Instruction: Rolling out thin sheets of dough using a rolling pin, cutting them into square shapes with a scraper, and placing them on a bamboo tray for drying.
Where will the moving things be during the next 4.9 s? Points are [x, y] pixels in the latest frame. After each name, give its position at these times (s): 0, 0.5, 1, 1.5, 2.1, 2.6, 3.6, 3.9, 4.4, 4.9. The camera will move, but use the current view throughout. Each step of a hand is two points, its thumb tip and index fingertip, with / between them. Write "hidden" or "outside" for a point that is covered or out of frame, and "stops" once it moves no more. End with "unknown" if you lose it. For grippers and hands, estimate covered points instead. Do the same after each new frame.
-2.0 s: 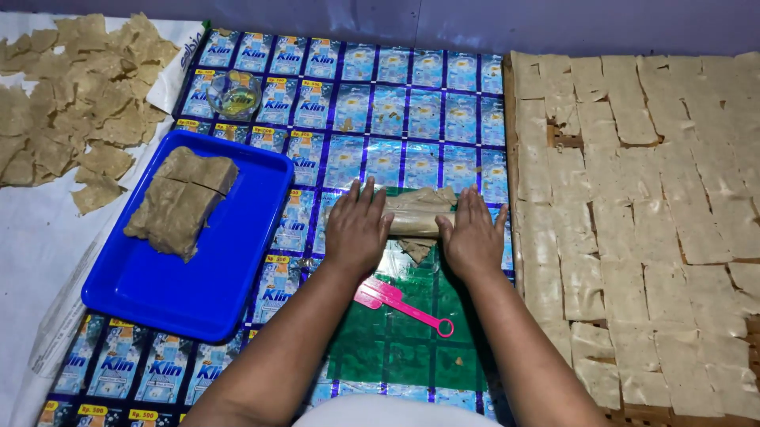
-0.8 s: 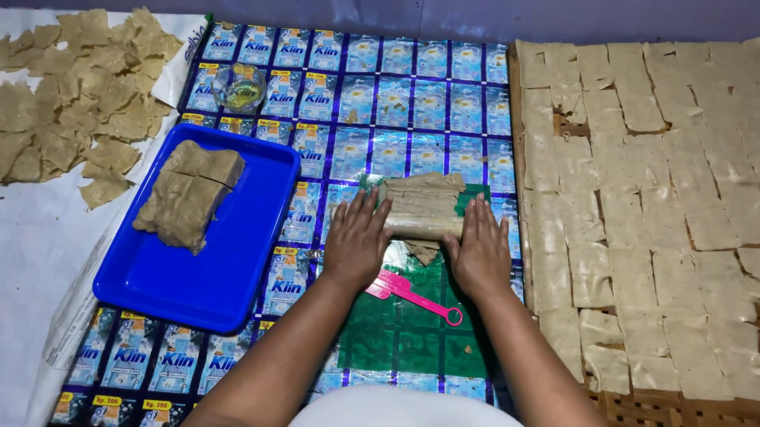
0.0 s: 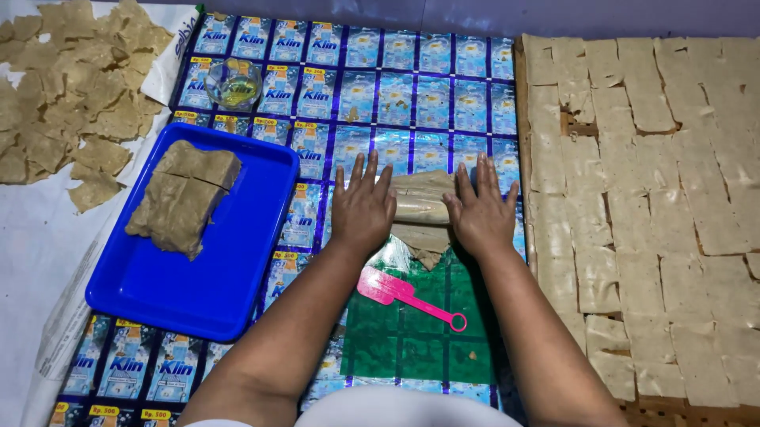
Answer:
wooden rolling pin: [422, 210] [420, 245] [421, 228] [415, 260] [416, 252] [417, 225] [417, 221] [412, 243] [414, 237] [412, 222]
left hand: [391, 192]/[388, 165] [380, 255]/[384, 225] [394, 201]/[388, 174] [381, 268]/[375, 231] [381, 256]/[372, 222] [389, 203]/[383, 170] [383, 200]/[375, 167] [373, 252]/[366, 218] [384, 242]/[370, 203] [388, 203]/[376, 168]
right hand: [448, 196]/[462, 165] [458, 265]/[458, 222] [452, 207]/[465, 182] [442, 278]/[470, 237] [447, 260]/[472, 223] [454, 205]/[467, 180] [450, 205]/[468, 174] [442, 258]/[467, 219] [442, 246]/[469, 207] [444, 208]/[456, 176]

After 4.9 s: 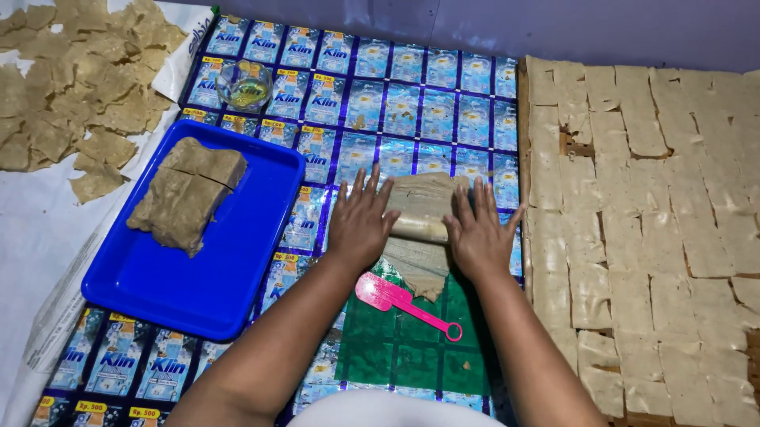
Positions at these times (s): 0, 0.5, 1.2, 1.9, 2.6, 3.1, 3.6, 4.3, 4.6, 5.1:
wooden rolling pin: [418, 229] [382, 208] [334, 195] stops
pink plastic scraper: [405, 305] [398, 307] [492, 245] [478, 197] [437, 193] [488, 263] [454, 258] [447, 291] [458, 297] [448, 282]
left hand: [396, 208]/[386, 174] [358, 260]/[337, 235] [336, 249]/[312, 222] stops
right hand: [450, 217]/[462, 186] [413, 333]/[409, 316] [494, 255]/[490, 244] [479, 199]/[477, 198] [430, 202]/[434, 195] [494, 270]/[490, 263] [453, 263]/[452, 256] [444, 303]/[450, 301] [456, 300]/[467, 300] [445, 285]/[455, 286]

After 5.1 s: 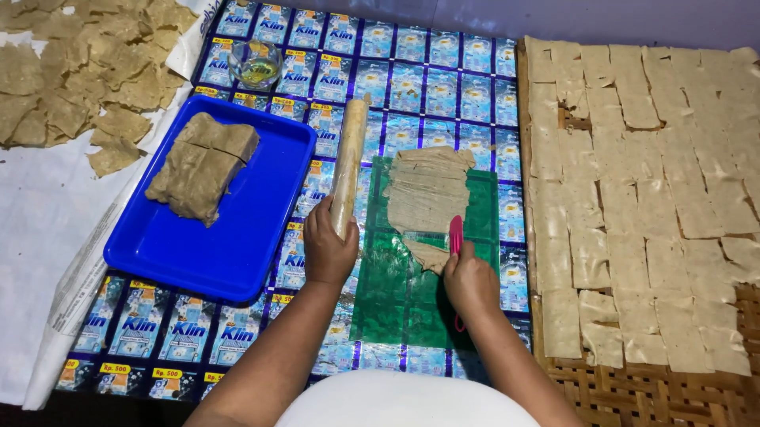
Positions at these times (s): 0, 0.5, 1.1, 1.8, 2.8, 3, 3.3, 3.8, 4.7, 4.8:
pink plastic scraper: [456, 251] [457, 213] [477, 239] [446, 271] [421, 231] [422, 215] [425, 192] [480, 271] [476, 170] [482, 175]
right hand: [453, 253]/[462, 255] [455, 216]/[465, 217] [473, 241]/[482, 244] [443, 274]/[452, 275] [418, 237]/[428, 237] [420, 219]/[430, 220] [423, 195]/[431, 195] [477, 284]/[471, 260] [482, 173]/[487, 174] [486, 178]/[491, 179]

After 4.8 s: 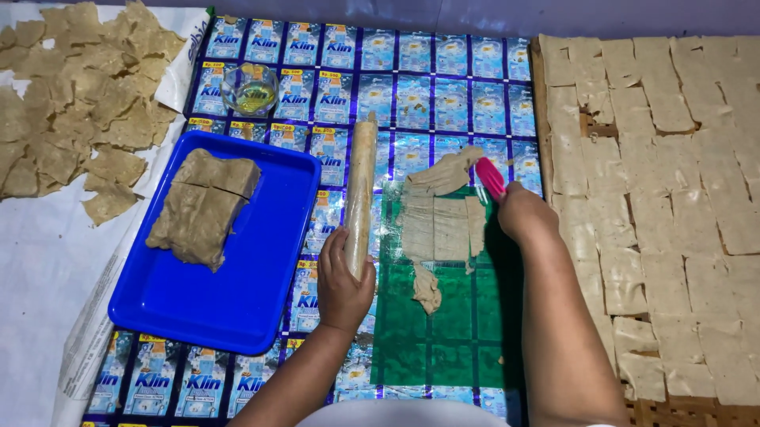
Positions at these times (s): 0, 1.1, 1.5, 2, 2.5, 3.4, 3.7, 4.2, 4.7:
pink plastic scraper: [499, 191] [499, 267] [474, 250] [498, 216] [477, 234] [513, 269] [513, 271] [503, 286] [503, 286]
thin rolled dough sheet: [449, 229] [449, 229] [449, 229] [449, 229] [453, 226] [425, 240] [433, 235] [621, 302] outside
left hand: [367, 259]/[343, 231] [366, 262]/[343, 235] [367, 261]/[342, 235] [400, 269]/[388, 238] [421, 200]/[433, 210] [394, 215]/[412, 225] [414, 217]/[430, 228] [608, 261]/[616, 281] outside
right hand: [504, 195]/[509, 194] [503, 274]/[511, 274] [479, 265]/[483, 258] [499, 216]/[504, 225] [477, 234]/[481, 241] [503, 292]/[532, 265] [503, 290]/[531, 267] [670, 343]/[615, 305] outside

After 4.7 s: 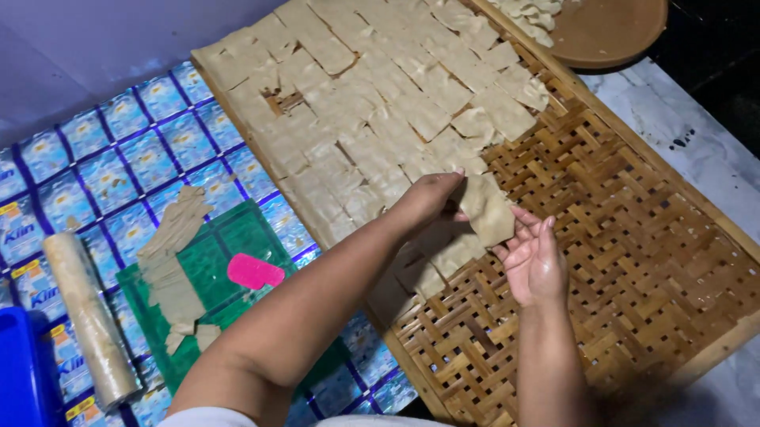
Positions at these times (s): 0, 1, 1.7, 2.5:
pink plastic scraper: [278, 279] [278, 279] [278, 279] [264, 269]
thin rolled dough sheet: [487, 210] [526, 172] [503, 164] [503, 164]
left hand: [461, 169]/[471, 189] [503, 160]/[509, 143] [343, 238]/[337, 214] [163, 354]/[136, 341]
right hand: [555, 219]/[515, 209] [583, 166]/[559, 163] [575, 180]/[568, 175] [279, 286]/[260, 267]

